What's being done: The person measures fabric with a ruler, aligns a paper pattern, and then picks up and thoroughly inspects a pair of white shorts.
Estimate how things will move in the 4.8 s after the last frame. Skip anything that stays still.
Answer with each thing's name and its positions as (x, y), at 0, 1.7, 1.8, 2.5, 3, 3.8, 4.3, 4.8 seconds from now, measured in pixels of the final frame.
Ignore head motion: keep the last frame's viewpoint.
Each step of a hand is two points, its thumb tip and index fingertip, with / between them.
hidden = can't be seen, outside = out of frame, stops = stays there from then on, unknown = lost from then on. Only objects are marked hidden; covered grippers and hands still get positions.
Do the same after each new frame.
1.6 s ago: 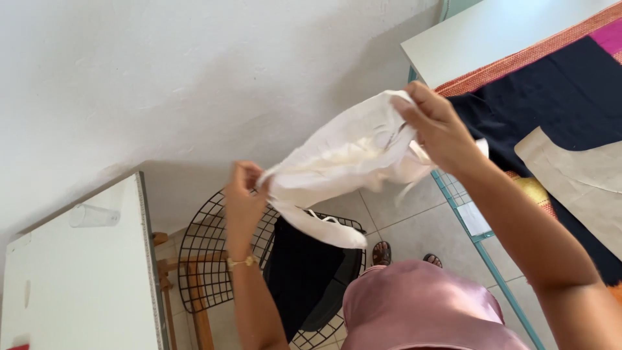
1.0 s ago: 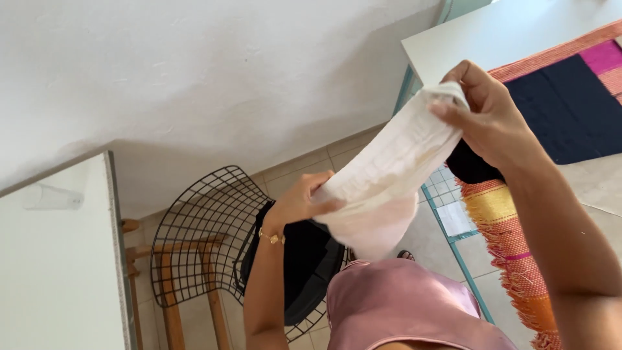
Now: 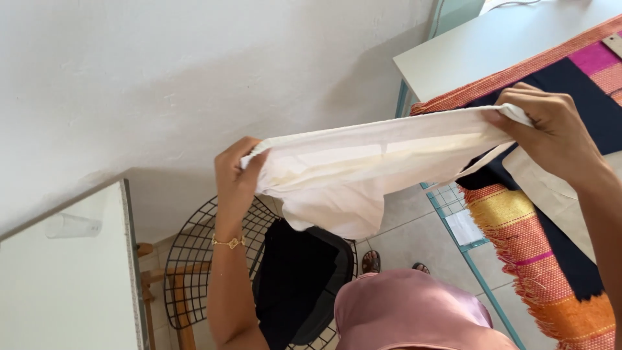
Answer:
white shorts: (360, 170) outside outside outside outside (616, 185) (602, 185) (602, 186)
left hand: (269, 147)/(270, 160) (593, 142)/(549, 154) outside/(585, 144) (615, 104)/(600, 110) (610, 114)/(601, 114) (598, 116)/(591, 113) (595, 116)/(585, 118) (592, 115)/(582, 118)
right hand: (485, 111)/(519, 128) outside outside outside outside outside outside outside

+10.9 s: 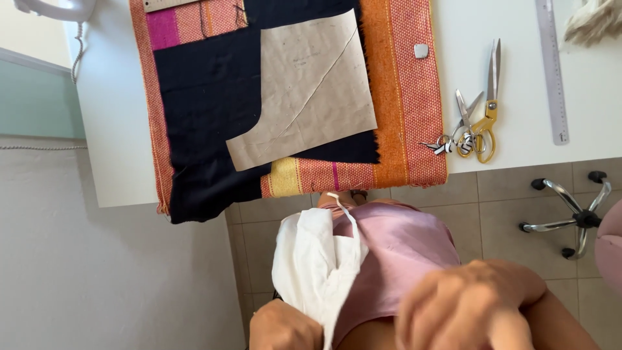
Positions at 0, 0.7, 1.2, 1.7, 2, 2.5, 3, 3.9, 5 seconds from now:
white shorts: hidden (318, 168) (308, 92) (308, 90) (308, 86) (315, 91) (313, 90) (312, 99) (317, 119)
right hand: (463, 313)/(446, 322) (390, 126)/(388, 136) (362, 21)/(366, 27) (351, 18)/(354, 19) (353, 18)/(356, 22) (364, 24)/(368, 30) (364, 23)/(368, 29) (376, 61)/(381, 53) (374, 98)/(378, 90)

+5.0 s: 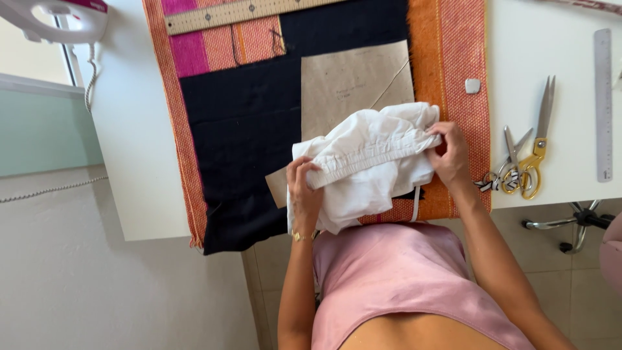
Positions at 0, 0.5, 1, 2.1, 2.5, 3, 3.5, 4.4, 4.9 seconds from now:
white shorts: (364, 165) (384, 211) (408, 290) outside outside outside outside outside outside
left hand: (317, 176)/(317, 172) (296, 211)/(289, 213) outside outside outside outside outside unknown
right hand: (423, 141)/(429, 136) (498, 227)/(508, 207) (574, 180)/(539, 166) (164, 118)/(154, 75) (179, 245)/(73, 174) unknown

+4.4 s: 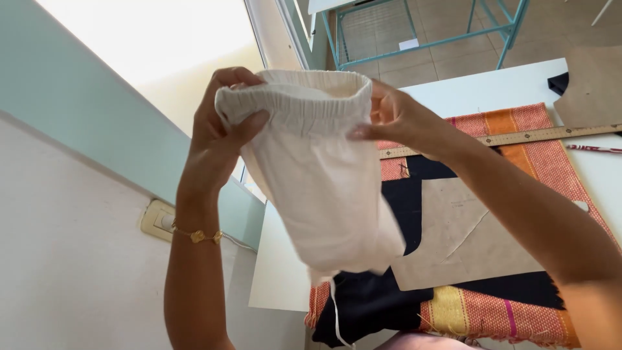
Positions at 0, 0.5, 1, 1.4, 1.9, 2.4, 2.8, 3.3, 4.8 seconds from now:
white shorts: (316, 170) (392, 127) (519, 217) (562, 233) (495, 236) (493, 228) stops
left hand: (267, 114)/(254, 86) (330, 116)/(323, 96) (407, 140)/(435, 98) (480, 210)/(491, 205) (457, 187)/(444, 186) (447, 187)/(437, 184) (447, 190)/(434, 187) (449, 191)/(442, 189) (448, 190)/(444, 188)
right hand: (353, 131)/(334, 88) (471, 81)/(493, 94) outside outside (515, 193)/(517, 201) (510, 185)/(516, 196) (511, 189)/(519, 203) stops

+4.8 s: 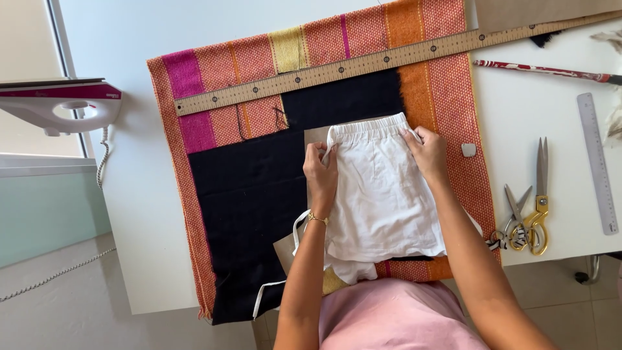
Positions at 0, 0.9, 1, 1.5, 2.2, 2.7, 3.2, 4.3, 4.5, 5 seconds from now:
white shorts: (381, 194) (380, 193) (379, 193) (379, 194) (380, 193) (378, 193) (416, 234) outside outside hidden
left hand: (334, 149)/(327, 149) (334, 150)/(328, 150) (334, 150)/(328, 151) (332, 150)/(322, 147) (333, 151)/(339, 136) (335, 145)/(325, 138) (385, 260)/(382, 233) outside outside unknown
right hand: (404, 128)/(411, 145) (404, 129)/(411, 145) (404, 129)/(411, 145) (404, 129)/(412, 145) (404, 130)/(411, 145) (404, 128)/(411, 144) (471, 219)/(463, 189) outside outside outside

